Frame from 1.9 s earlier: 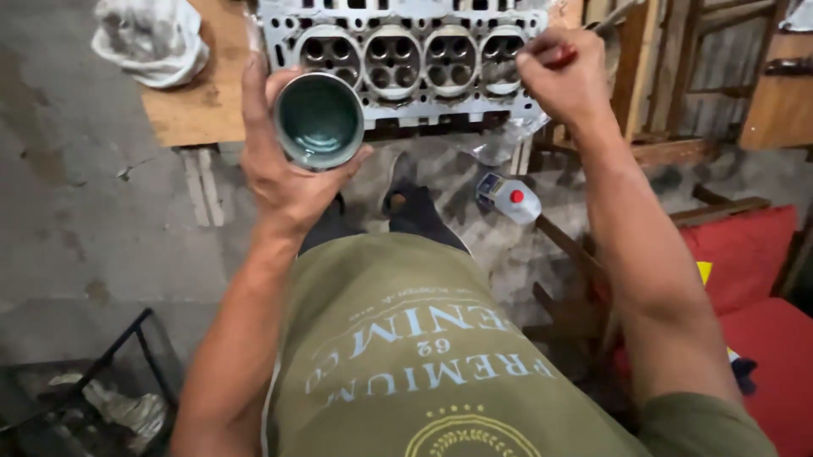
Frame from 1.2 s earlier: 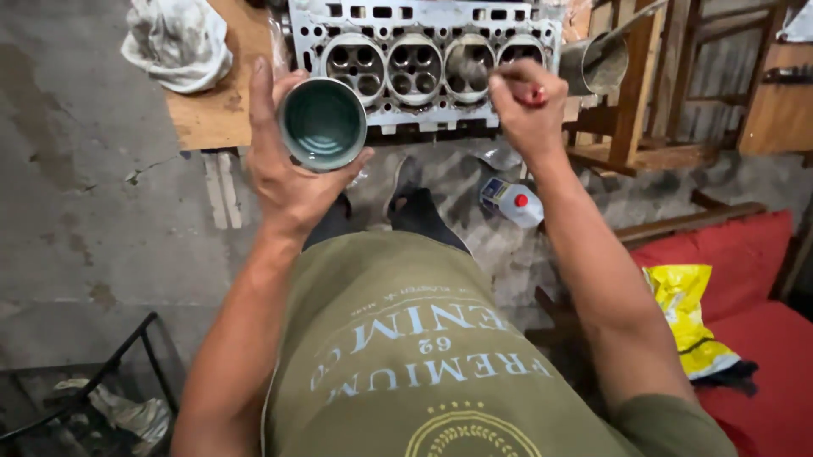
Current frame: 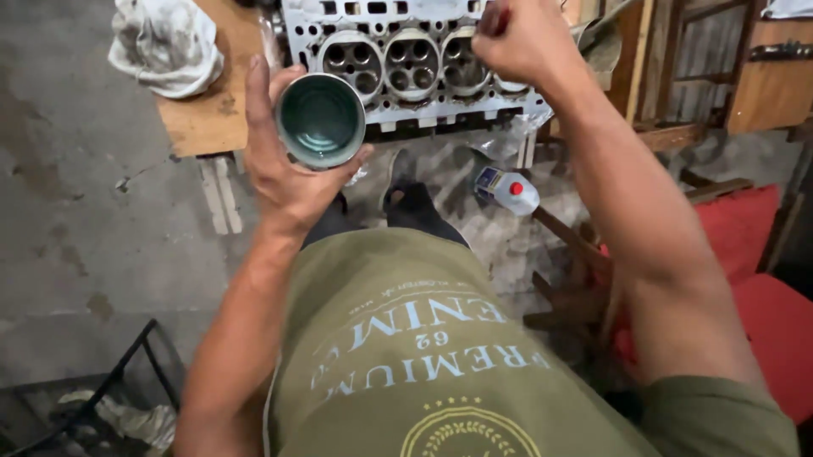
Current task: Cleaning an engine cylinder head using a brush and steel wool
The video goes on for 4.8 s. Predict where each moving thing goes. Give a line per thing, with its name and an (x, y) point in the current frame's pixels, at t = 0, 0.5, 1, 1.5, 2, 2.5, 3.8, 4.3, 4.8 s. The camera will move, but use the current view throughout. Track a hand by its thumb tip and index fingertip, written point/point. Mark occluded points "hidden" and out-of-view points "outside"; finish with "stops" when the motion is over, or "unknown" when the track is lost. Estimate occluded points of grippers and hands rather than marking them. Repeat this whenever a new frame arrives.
metal can with green liquid: (320, 121) (285, 121) (275, 121) (276, 124) (303, 130) (326, 135) (310, 75) (277, 56) (257, 43)
red-handled brush: (483, 38) (511, 43) (486, 32) (496, 48) (446, 41) (455, 49) (462, 69) (464, 71) (446, 87)
left hand: (371, 142)/(250, 67) (339, 144)/(207, 60) (334, 145)/(196, 63) (332, 145)/(196, 66) (359, 148)/(224, 82) (380, 146)/(252, 97) (360, 112)/(241, 5) (337, 97)/outside (318, 83)/outside
right hand: (487, 41)/(484, 48) (515, 27)/(511, 35) (491, 27)/(487, 34) (496, 43)/(495, 46) (446, 32)/(445, 42) (448, 52)/(441, 58) (469, 66)/(462, 67) (465, 70)/(465, 69) (453, 81)/(448, 88)

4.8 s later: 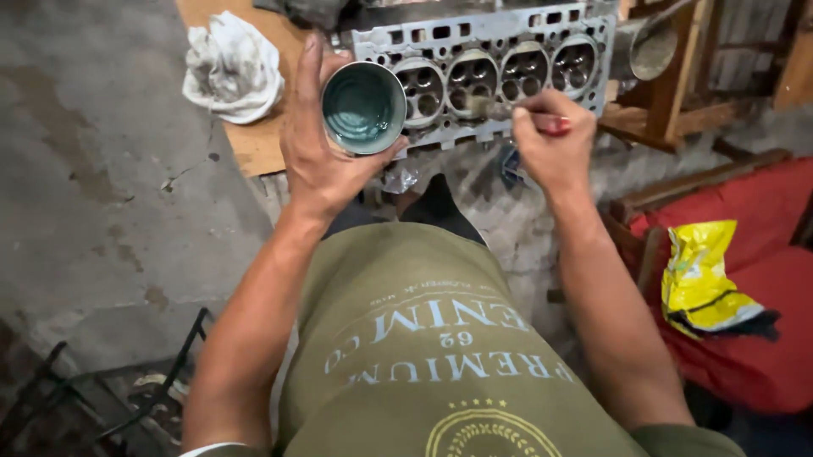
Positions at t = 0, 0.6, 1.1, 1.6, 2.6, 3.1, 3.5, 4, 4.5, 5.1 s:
metal can with green liquid: (363, 108) (379, 120) (665, 83) (712, 53) (708, 44) (604, 132) (377, 233) (339, 223) (344, 220) (355, 220)
red-handled brush: (516, 116) (519, 116) (723, 112) (707, 88) (685, 80) (643, 49) (468, 104) (462, 87) (458, 89) (466, 89)
left hand: (411, 135)/(306, 46) (421, 143)/(326, 65) (651, 102)/(696, 29) (691, 63)/(759, 11) (710, 72)/outside (635, 158)/(581, 86) (422, 220)/(315, 227) (388, 215)/(273, 214) (390, 211)/(282, 214) (401, 212)/(293, 213)
right hand: (523, 110)/(517, 116) (518, 113)/(512, 115) (764, 114)/(741, 123) (740, 77)/(710, 88) (717, 68)/(692, 83) (670, 36)/(667, 46) (463, 97)/(466, 101) (464, 82)/(470, 84) (458, 84)/(470, 90) (460, 79)/(464, 80)

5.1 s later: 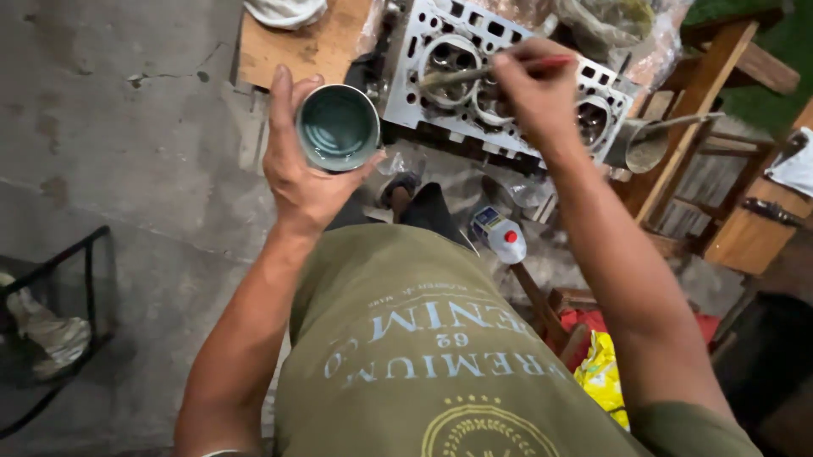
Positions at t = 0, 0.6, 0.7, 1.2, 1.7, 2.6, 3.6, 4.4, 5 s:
metal can with green liquid: (338, 128) (336, 130) (330, 129) (328, 127) (331, 131) (324, 136) (384, 119) (382, 127) (384, 126)
red-handled brush: (493, 71) (476, 57) (483, 63) (470, 41) (496, 77) (576, 82) (548, 109) (518, 78) (535, 88)
left hand: (387, 149)/(276, 78) (387, 146)/(273, 82) (379, 146)/(266, 83) (377, 144)/(264, 77) (380, 148)/(263, 83) (376, 151)/(259, 83) (423, 143)/(337, 61) (420, 149)/(333, 71) (424, 152)/(333, 68)
right hand: (491, 58)/(494, 62) (463, 55)/(468, 61) (468, 61)/(481, 71) (463, 35)/(463, 41) (486, 75)/(484, 84) (574, 82)/(574, 82) (550, 109)/(544, 104) (505, 76)/(504, 82) (536, 76)/(536, 91)

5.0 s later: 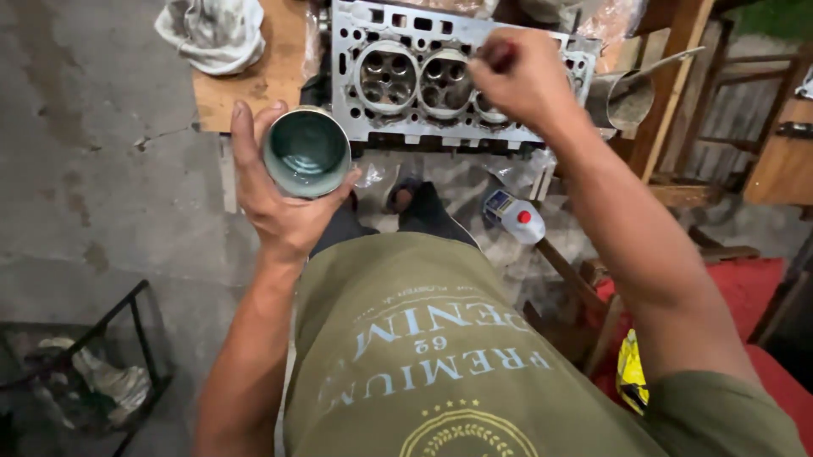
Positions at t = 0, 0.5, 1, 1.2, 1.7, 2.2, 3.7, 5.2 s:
metal can with green liquid: (307, 152) (315, 154) (313, 157) (308, 160) (286, 161) (272, 159) (403, 105) (416, 81)
red-handled brush: (478, 74) (507, 92) (496, 122) (419, 139) (455, 142) (494, 149) (512, 99) (508, 96)
left hand: (360, 167)/(236, 112) (368, 167)/(248, 114) (368, 174)/(243, 116) (362, 178)/(238, 117) (343, 178)/(214, 117) (331, 183)/(197, 113) (432, 140)/(371, 34) (448, 114)/(371, 11)
right hand: (475, 62)/(479, 76) (505, 89)/(503, 95) (494, 127)/(490, 126) (415, 146)/(410, 138) (443, 139)/(437, 143) (495, 155)/(491, 149) (513, 105)/(510, 97) (507, 104)/(502, 97)

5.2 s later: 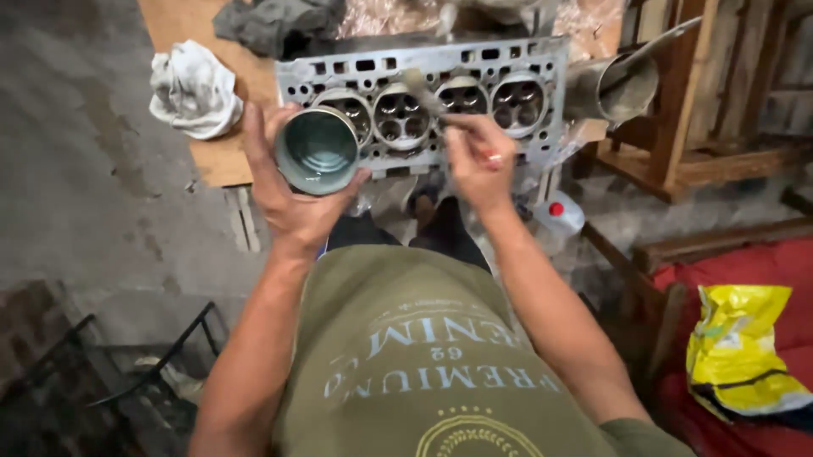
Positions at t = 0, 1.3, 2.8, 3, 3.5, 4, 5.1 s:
metal can with green liquid: (316, 151) (254, 135) (235, 157) (236, 157) (235, 165) (278, 164) outside
red-handled brush: (452, 121) (433, 118) (420, 141) (426, 141) (419, 143) (425, 137) (622, 106)
left hand: (364, 168)/(247, 106) (296, 162)/(186, 70) (280, 182)/(152, 109) (281, 183)/(152, 109) (279, 192)/(157, 119) (314, 195)/(212, 112) outside
right hand: (452, 129)/(446, 122) (437, 125)/(433, 115) (428, 138)/(420, 142) (436, 140)/(434, 142) (426, 140)/(425, 143) (435, 134)/(431, 135) (628, 97)/(628, 102)

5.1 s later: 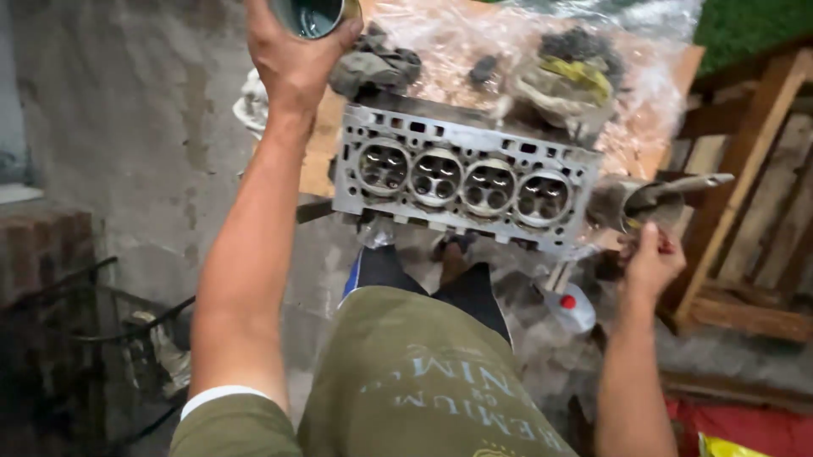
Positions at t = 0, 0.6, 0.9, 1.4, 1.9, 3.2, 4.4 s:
metal can with green liquid: (311, 13) (298, 19) (298, 28) stops
red-handled brush: (642, 230) (656, 250) stops
large clump of steel wool: (581, 48) (581, 48) (581, 48) (574, 57) (625, 34) (669, 41) (670, 80)
dirty plastic bag with yellow patch: (561, 94) (561, 94) (561, 94) (557, 109) (589, 100) (556, 60) (555, 72)
left hand: (356, 21)/outside (329, 37)/outside (313, 50)/outside (585, 50)/outside (619, 89)/outside (519, 45)/(516, 45) (666, 32)/(598, 40)
right hand: (650, 224)/(649, 228) (674, 233)/(681, 232) (606, 61)/(660, 47) (583, 89)/(627, 64) (629, 65)/(678, 15) (716, 57)/(698, 46) (666, 113)/(739, 63)

